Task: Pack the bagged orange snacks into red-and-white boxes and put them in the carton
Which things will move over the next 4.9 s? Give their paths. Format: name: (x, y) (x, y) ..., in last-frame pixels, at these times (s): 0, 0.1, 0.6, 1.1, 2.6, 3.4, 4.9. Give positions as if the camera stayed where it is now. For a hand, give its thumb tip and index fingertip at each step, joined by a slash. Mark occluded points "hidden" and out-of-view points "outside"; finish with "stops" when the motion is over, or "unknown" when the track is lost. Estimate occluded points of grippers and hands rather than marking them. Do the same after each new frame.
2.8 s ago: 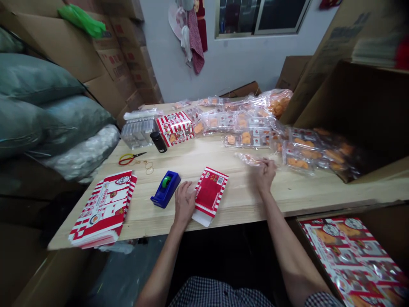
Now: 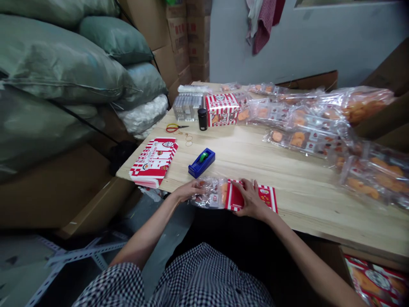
red-and-white snack box: (251, 197) (252, 197) (252, 197) (248, 196) (255, 189) (242, 251) (246, 252)
clear bag of orange snacks: (211, 193) (212, 193) (217, 189) (225, 181) (256, 180) (248, 218) hidden
left hand: (209, 192)/(211, 190) (210, 193)/(211, 191) (220, 190)/(219, 179) (229, 186)/(231, 192) (239, 173)/(246, 169) (236, 209)/(239, 210) (246, 217)/(252, 215)
right hand: (236, 212)/(233, 180) (237, 212)/(234, 180) (234, 209)/(233, 178) (228, 206)/(240, 172) (273, 184)/(275, 181) unknown

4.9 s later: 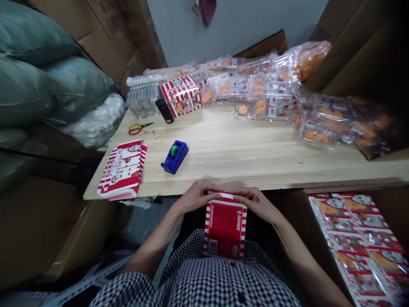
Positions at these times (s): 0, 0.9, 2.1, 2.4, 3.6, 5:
red-and-white snack box: (226, 227) (224, 232) (224, 230) (223, 230) (227, 168) (387, 222)
left hand: (221, 196)/(227, 192) (213, 211)/(223, 200) (165, 160)/(166, 164) (163, 170)/(165, 172) (228, 164)/(214, 148) unknown
right hand: (235, 197)/(227, 194) (237, 213)/(228, 201) (230, 207)/(223, 202) (230, 203)/(224, 199) (237, 174)/(228, 163) outside

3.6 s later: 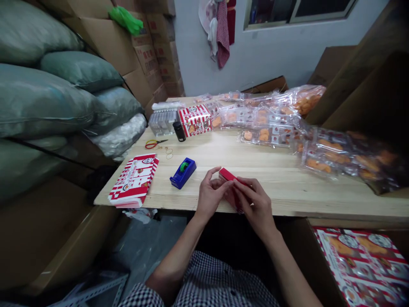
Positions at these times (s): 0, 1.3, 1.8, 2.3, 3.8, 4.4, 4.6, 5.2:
red-and-white snack box: (231, 186) outside (402, 263) (388, 254) stops
red-and-white snack box: (135, 178) hidden hidden (219, 166) (234, 222) (231, 231) (230, 237) (229, 237)
right hand: (240, 192)/(232, 181) outside outside (342, 213)/(321, 196) (240, 216)/(235, 209) (243, 212)/(242, 199) (240, 218)/(240, 203) (244, 213)/(254, 197)

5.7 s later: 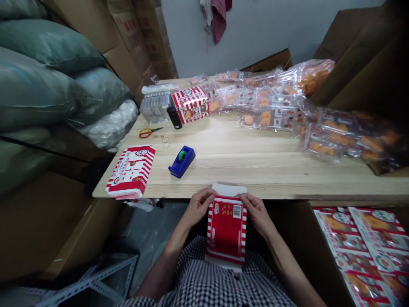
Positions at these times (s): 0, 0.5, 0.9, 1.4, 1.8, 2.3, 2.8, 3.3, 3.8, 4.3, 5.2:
red-and-white snack box: (227, 227) (225, 224) (224, 224) (226, 224) (227, 229) (227, 225) (227, 226) (226, 231) (224, 230) (226, 235) (243, 186)
left hand: (214, 197)/(218, 198) (215, 196)/(216, 195) (212, 189)/(210, 188) (215, 193)/(215, 192) (217, 200)/(217, 199) (219, 193)/(223, 190) (218, 194)/(222, 192) (215, 209)/(222, 197) (214, 208)/(221, 203) (176, 164)/(174, 168) (176, 172)/(177, 173)
right hand: (242, 198)/(236, 197) (243, 192)/(234, 189) (238, 189)/(240, 184) (238, 193)/(237, 192) (236, 201)/(238, 202) (236, 193)/(233, 190) (234, 193)/(233, 194) (239, 205)/(233, 201) (229, 205)/(224, 202) (231, 210)/(226, 206) (265, 179)/(264, 170)

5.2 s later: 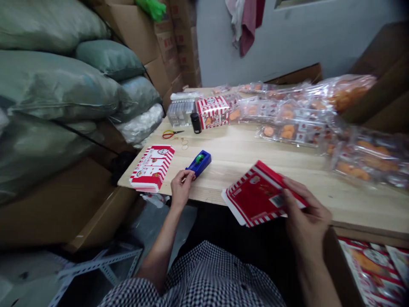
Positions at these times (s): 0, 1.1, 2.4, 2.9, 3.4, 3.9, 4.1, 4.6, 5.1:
red-and-white snack box: (262, 196) (260, 195) (241, 180) (245, 165) (235, 184) (240, 190) (240, 193) (242, 191) (237, 193)
clear bag of orange snacks: (353, 171) (353, 171) (358, 149) (248, 188) (180, 191) (198, 205) (199, 205) (206, 194) (208, 188)
left hand: (195, 173)/(196, 174) (251, 191)/(244, 176) (230, 170)/(231, 163) (237, 188)/(238, 182) (174, 194)/(170, 190) (193, 206)/(194, 204) (195, 205)/(193, 207) (209, 190)/(206, 183) (208, 186)/(212, 190)
right hand: (286, 193)/(286, 183) (277, 189)/(273, 175) (365, 147)/(362, 152) (287, 172)/(286, 176) (240, 201)/(226, 171) (239, 209)/(229, 175) (240, 211)/(229, 177) (238, 208)/(232, 175) (231, 210)/(231, 176)

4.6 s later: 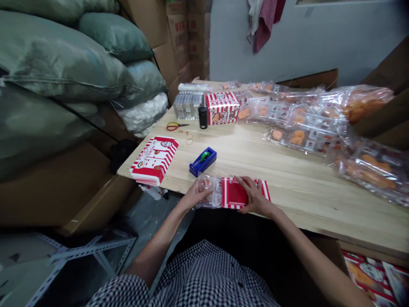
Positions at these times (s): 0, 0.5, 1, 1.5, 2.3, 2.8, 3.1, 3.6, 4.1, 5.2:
red-and-white snack box: (245, 193) (242, 196) (249, 184) (257, 188) (254, 189) (252, 209) (245, 240) (242, 243) stops
clear bag of orange snacks: (208, 193) (214, 189) (248, 172) (262, 180) (260, 184) (263, 193) (258, 218) (253, 216) hidden hidden
left hand: (213, 190)/(209, 182) (213, 186)/(217, 190) (235, 177)/(235, 158) (248, 191)/(250, 176) (234, 176)/(243, 171) (237, 180)/(235, 188) (235, 204)/(234, 210) (233, 213)/(237, 210) (231, 211)/(238, 210) (241, 209)/(245, 210)
right hand: (240, 209)/(236, 176) (233, 211)/(238, 177) (234, 196)/(273, 171) (290, 188)/(279, 180) (274, 184)/(273, 183) (289, 194)/(266, 186) (271, 217)/(256, 216) (261, 221)/(257, 216) (263, 226)/(253, 218) (254, 214)/(249, 212)

